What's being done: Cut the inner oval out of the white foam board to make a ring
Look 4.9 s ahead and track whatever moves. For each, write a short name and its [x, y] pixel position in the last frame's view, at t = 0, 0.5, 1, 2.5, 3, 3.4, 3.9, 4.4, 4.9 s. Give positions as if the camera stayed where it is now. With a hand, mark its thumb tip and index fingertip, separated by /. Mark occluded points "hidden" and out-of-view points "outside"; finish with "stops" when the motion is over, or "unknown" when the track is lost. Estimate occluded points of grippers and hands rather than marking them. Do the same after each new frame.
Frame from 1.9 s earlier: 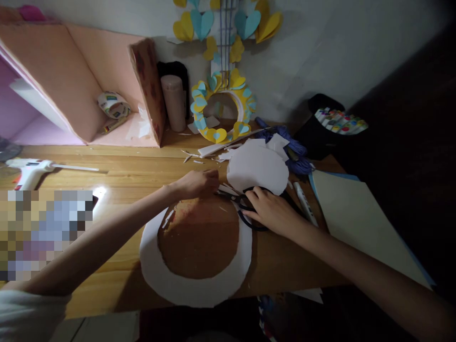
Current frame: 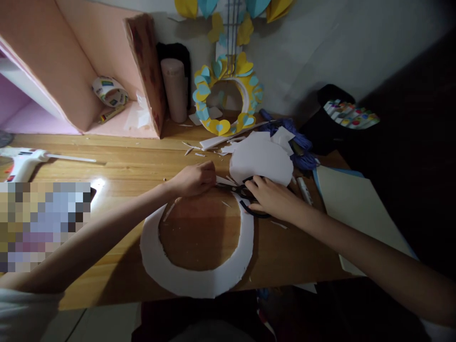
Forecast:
black scissors: [241, 191] [240, 189] [237, 188] [245, 183] [245, 185] [241, 187] [257, 183] [259, 199] [251, 194]
left hand: [214, 183]/[212, 188] [215, 179]/[214, 183] [215, 179]/[214, 183] [198, 159]/[203, 158] [205, 178]/[206, 183] [205, 174]/[204, 176] [221, 188]/[219, 187] stops
right hand: [247, 203]/[249, 189] [243, 199]/[244, 189] [239, 197]/[241, 188] [246, 187]/[249, 187] [244, 190]/[247, 192] [239, 194]/[244, 193] [252, 190]/[256, 189] [258, 213]/[262, 203] [252, 201]/[256, 192]

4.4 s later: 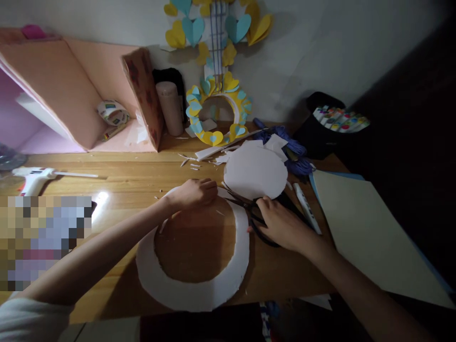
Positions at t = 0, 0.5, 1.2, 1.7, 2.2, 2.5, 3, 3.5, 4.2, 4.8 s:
white foam board ring: [193, 246] [193, 246] [193, 246] [193, 245] [194, 245] [197, 224] [191, 225] [184, 231] [189, 223] [196, 217]
black scissors: [251, 207] [243, 203] [240, 202] [241, 202] [300, 215] [309, 229] [324, 225] [314, 211] [309, 222] [309, 222]
left hand: [215, 196]/[212, 198] [216, 195]/[214, 198] [216, 195]/[213, 198] [204, 178]/[206, 179] [169, 205]/[164, 196] [161, 202]/[154, 200] [166, 268]/[193, 264] [116, 250]/[117, 232] [131, 230]/[120, 214] [130, 228]/[125, 216]
right hand: [253, 222]/[257, 211] [247, 209]/[250, 200] [245, 206]/[247, 199] [246, 207]/[250, 199] [294, 220]/[296, 219] [299, 230]/[308, 234] [318, 228]/[326, 230] [318, 212]/[319, 212] [229, 225]/[232, 223] [234, 242]/[238, 237]

